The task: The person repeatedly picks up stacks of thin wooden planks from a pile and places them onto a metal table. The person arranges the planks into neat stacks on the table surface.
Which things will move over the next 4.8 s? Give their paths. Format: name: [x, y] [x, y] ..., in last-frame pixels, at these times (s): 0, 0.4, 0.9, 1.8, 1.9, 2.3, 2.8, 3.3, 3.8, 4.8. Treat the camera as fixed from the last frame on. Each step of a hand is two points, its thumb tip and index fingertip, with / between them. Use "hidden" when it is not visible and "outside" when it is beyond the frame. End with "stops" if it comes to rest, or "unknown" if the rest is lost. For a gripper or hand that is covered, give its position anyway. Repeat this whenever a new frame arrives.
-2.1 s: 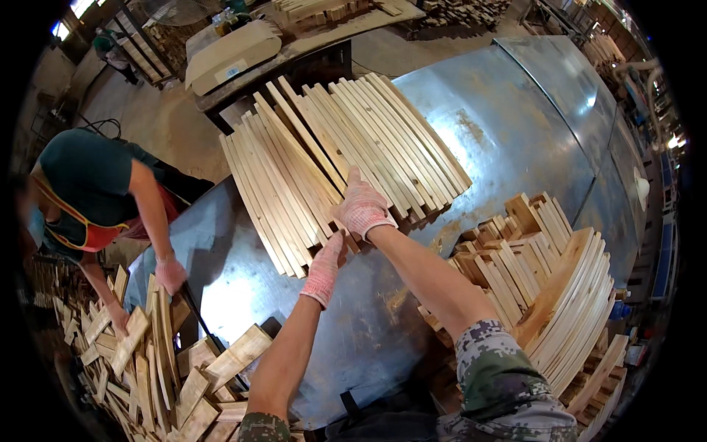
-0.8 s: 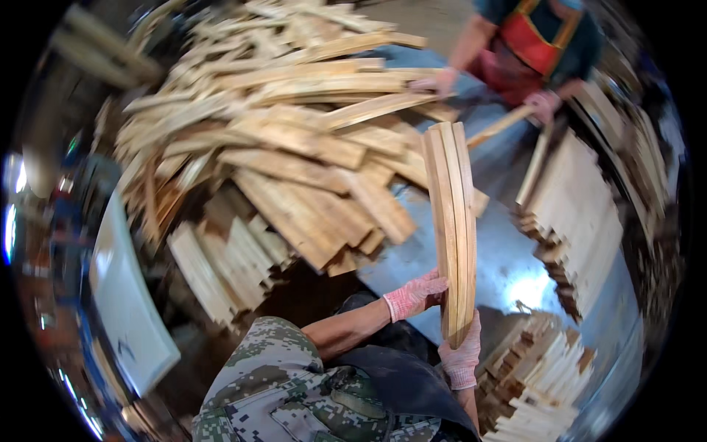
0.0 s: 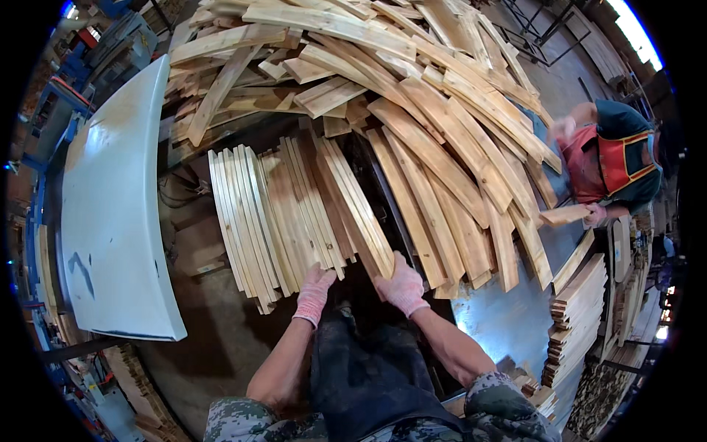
small bunch of curved wooden planks: [353, 204] [338, 183] [346, 185] [346, 185] [346, 185] hidden hidden hidden hidden hidden
large bundle of curved wooden planks: [581, 293] [581, 293] [581, 293] [581, 293] [581, 293] [581, 293] [581, 293] [585, 277] [571, 258] [539, 295]
few tan curved wooden planks: hidden hidden hidden hidden hidden hidden [547, 261] [547, 261] [540, 237] [482, 282]
left hand: [334, 272]/[319, 262] [314, 261]/[282, 242] [302, 261]/[274, 237] [335, 292]/[335, 277] [311, 295]/[312, 281] [333, 244]/[336, 238] [427, 267]/[425, 261] [483, 219]/[485, 203] [485, 198]/[487, 183] [386, 283]/[401, 257]
right hand: [380, 283]/[400, 256] [355, 252]/[380, 226] [323, 283]/[343, 254] [357, 255]/[362, 241] [333, 244]/[338, 235] [340, 272]/[349, 257] [495, 301]/[495, 322] [492, 303]/[496, 312] [509, 267]/[496, 280] [428, 339]/[419, 344]

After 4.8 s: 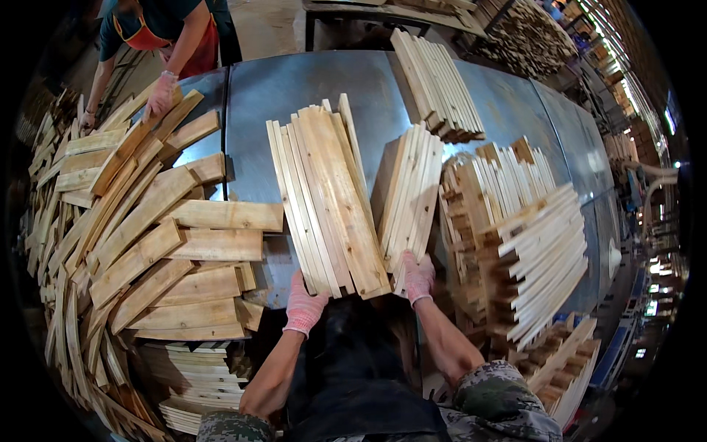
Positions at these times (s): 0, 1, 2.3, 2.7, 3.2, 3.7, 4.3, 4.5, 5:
large bundle of curved wooden planks: [340, 201] [333, 209] [328, 298] [279, 403] [265, 422] outside outside outside outside
few tan curved wooden planks: [342, 201] [330, 213] [346, 244] [272, 388] [259, 426] outside outside outside outside
left hand: [329, 289]/[306, 265] [282, 255]/[263, 245] [322, 308]/[277, 294] [282, 413]/[262, 410] [266, 437]/[266, 430] outside outside outside outside
right hand: [408, 247]/[414, 251] [374, 199]/[390, 198] [365, 165]/[368, 177] [224, 313]/[238, 301] [206, 373]/[209, 354] [200, 404]/[199, 390] outside outside outside

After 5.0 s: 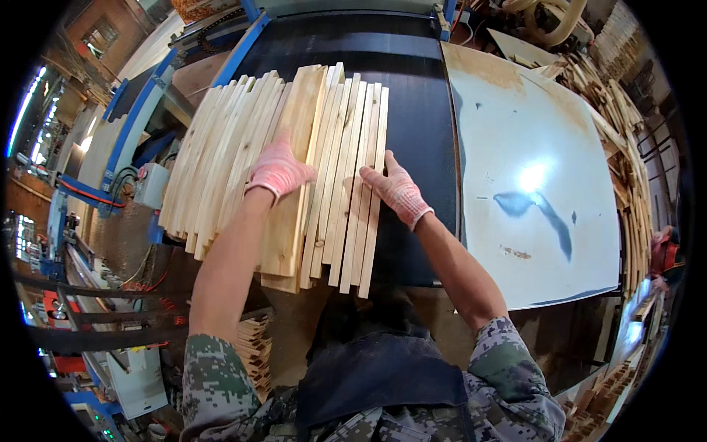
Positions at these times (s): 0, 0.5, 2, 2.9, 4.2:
large bundle of curved wooden planks: [329, 179] [345, 152] stops
few tan curved wooden planks: [294, 171] [326, 169] [564, 282] [524, 433] hidden
left hand: [309, 173]/[283, 135] [334, 136]/[324, 117] [535, 305]/[556, 269] [531, 355]/[528, 352] [438, 339]/[425, 330]
right hand: [363, 171]/[382, 158] [346, 188]/[347, 167] [519, 303]/[538, 311] outside [513, 345]/[511, 319]

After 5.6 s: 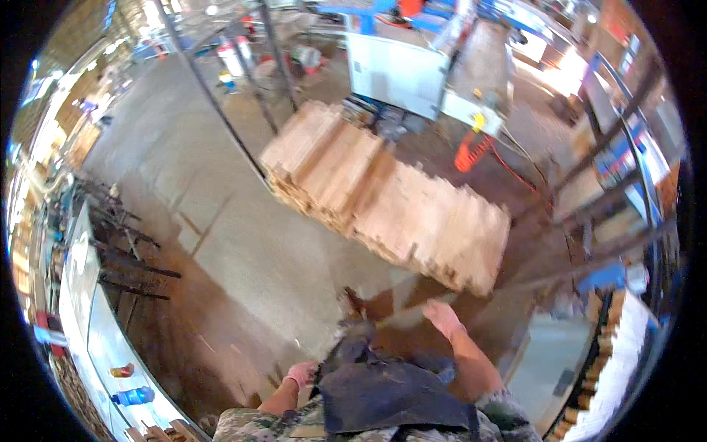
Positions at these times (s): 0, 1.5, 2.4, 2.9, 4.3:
bundle of pale wooden planks: [304, 155] [321, 178] [357, 186] [347, 175] [501, 372]
left hand: [317, 368]/[321, 369] [278, 195]/[274, 206] [347, 201]/[334, 192] [308, 175]/[323, 161] [502, 313]/[530, 322]
right hand: [429, 314]/[430, 310] [327, 221]/[351, 227] [398, 219]/[404, 229] [361, 227]/[358, 236] [450, 388]/[443, 367]

